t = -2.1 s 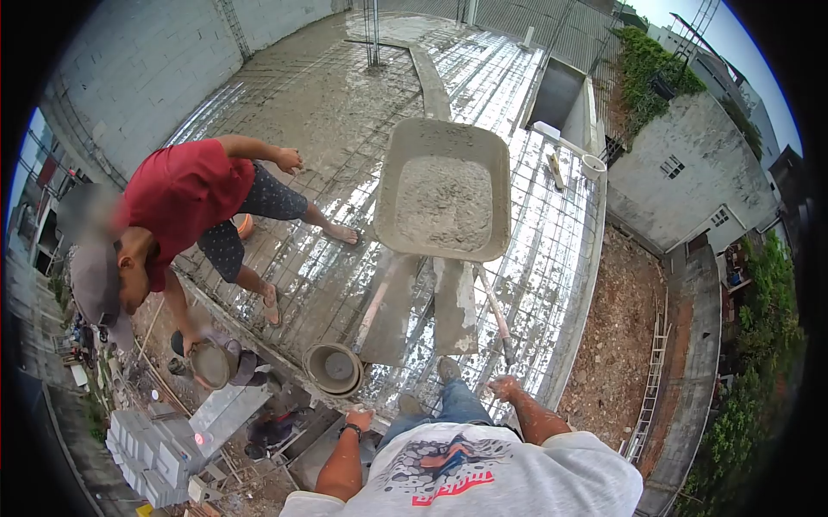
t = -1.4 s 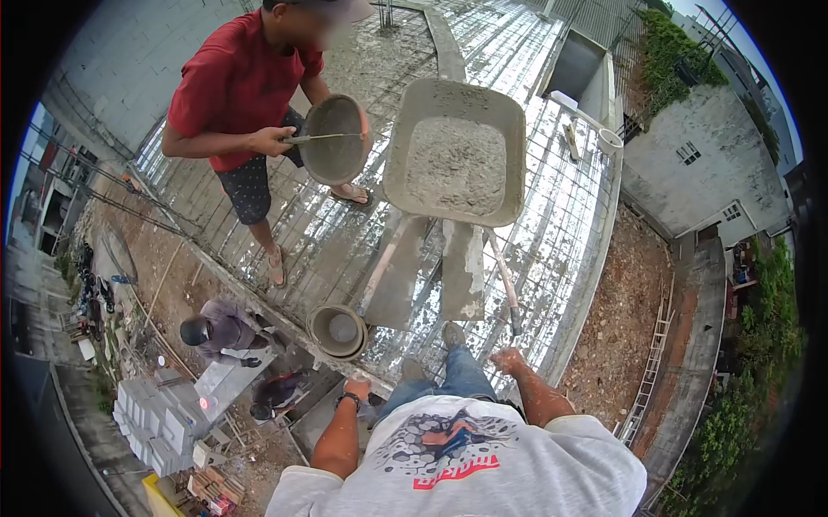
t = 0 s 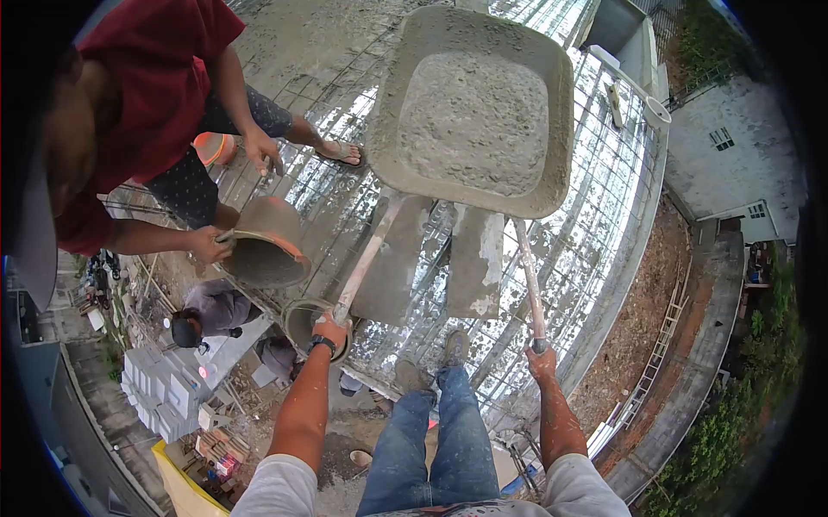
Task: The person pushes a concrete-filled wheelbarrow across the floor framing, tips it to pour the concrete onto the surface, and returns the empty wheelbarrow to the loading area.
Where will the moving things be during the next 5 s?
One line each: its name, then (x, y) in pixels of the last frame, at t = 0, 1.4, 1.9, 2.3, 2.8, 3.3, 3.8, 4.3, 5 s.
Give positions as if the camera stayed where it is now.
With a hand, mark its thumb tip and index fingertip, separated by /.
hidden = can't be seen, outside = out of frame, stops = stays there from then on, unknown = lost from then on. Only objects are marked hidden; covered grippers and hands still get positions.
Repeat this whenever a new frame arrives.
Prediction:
concrete-coated wheelbarrow: (472, 121) (466, 134) (470, 133) (470, 139) (472, 134) (470, 135) (466, 136) (473, 129) (479, 136)
left hand: (348, 324)/(327, 309) (395, 392)/(364, 387) (444, 471)/(440, 480) (429, 433)/(421, 437) (424, 450)/(418, 455) (425, 432)/(419, 435) (421, 429)/(415, 431) (419, 416)/(412, 416) (425, 402)/(416, 402)
right hand: (526, 349)/(535, 349) (528, 347)/(537, 347) (528, 337)/(540, 335) (529, 345)/(538, 344) (531, 335)/(539, 332) (529, 340)/(539, 337) stops

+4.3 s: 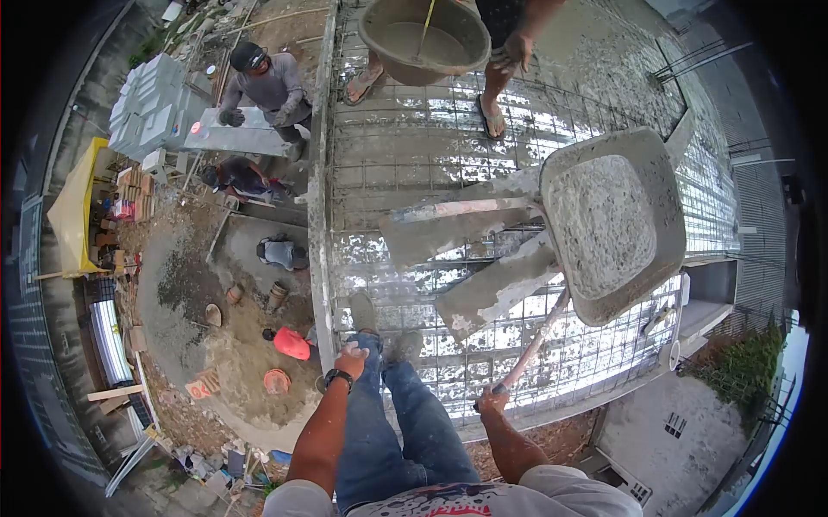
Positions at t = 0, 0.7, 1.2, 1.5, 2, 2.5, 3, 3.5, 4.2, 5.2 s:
left hand: (367, 349)/(355, 343) (388, 343)/(377, 336) (375, 344)/(363, 337) (370, 348)/(360, 342) (360, 356)/(351, 351) (368, 350)/(358, 342) (372, 349)/(362, 343) (355, 362)/(345, 357) (356, 353)/(348, 347) (344, 353)/(334, 343)

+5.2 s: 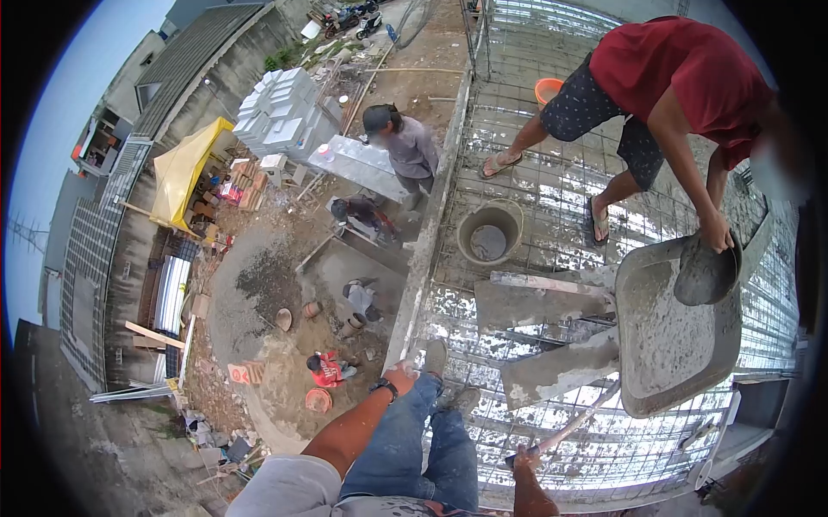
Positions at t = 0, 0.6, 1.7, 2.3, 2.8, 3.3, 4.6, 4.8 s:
concrete-coated wheelbarrow: (670, 326) (668, 326) (659, 322) (667, 320) (663, 306) (662, 297) (644, 309) (648, 310)
left hand: (416, 375)/(409, 366) (466, 382)/(457, 368) (451, 382)/(440, 372) (460, 356)/(455, 342) (512, 289)/(519, 269) (512, 284)/(516, 272) (512, 273)/(509, 274) (511, 277)/(512, 271)

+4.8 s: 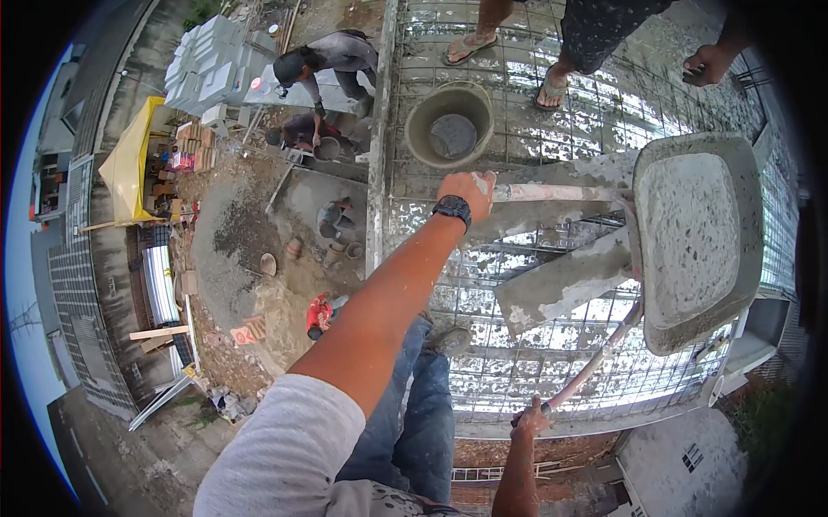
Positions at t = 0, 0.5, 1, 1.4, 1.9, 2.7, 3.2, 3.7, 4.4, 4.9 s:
concrete-coated wheelbarrow: (691, 239) (698, 241) (703, 247) (709, 250) (706, 248) (713, 251) (711, 241) stops
left hand: (487, 192)/(487, 181) (487, 203)/(486, 184) (496, 208)/(488, 180) (498, 208)/(490, 181) (489, 206)/(485, 179) (484, 203)/(483, 169) (472, 207)/(468, 167) (483, 208)/(483, 178) stops

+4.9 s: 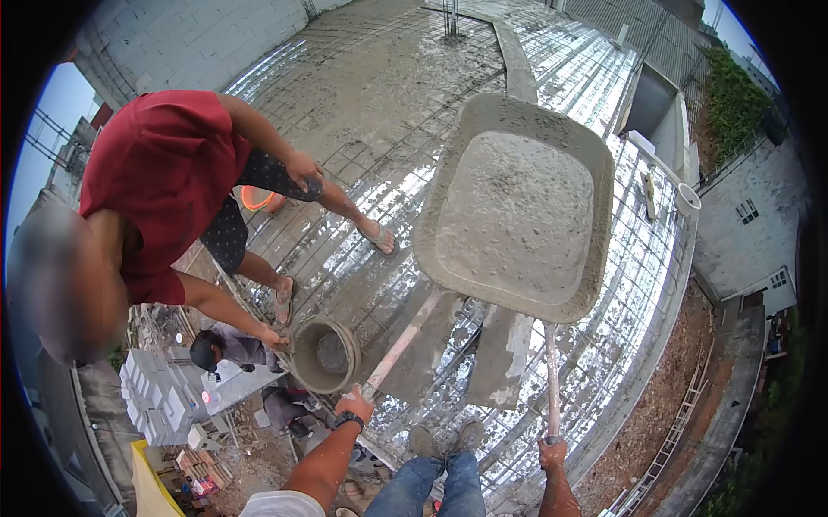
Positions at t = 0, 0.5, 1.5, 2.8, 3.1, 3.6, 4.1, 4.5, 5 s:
concrete-coated wheelbarrow: (514, 216) (509, 219) (496, 249) (522, 225) (521, 224) (529, 218) (527, 221) (525, 216) (520, 211)

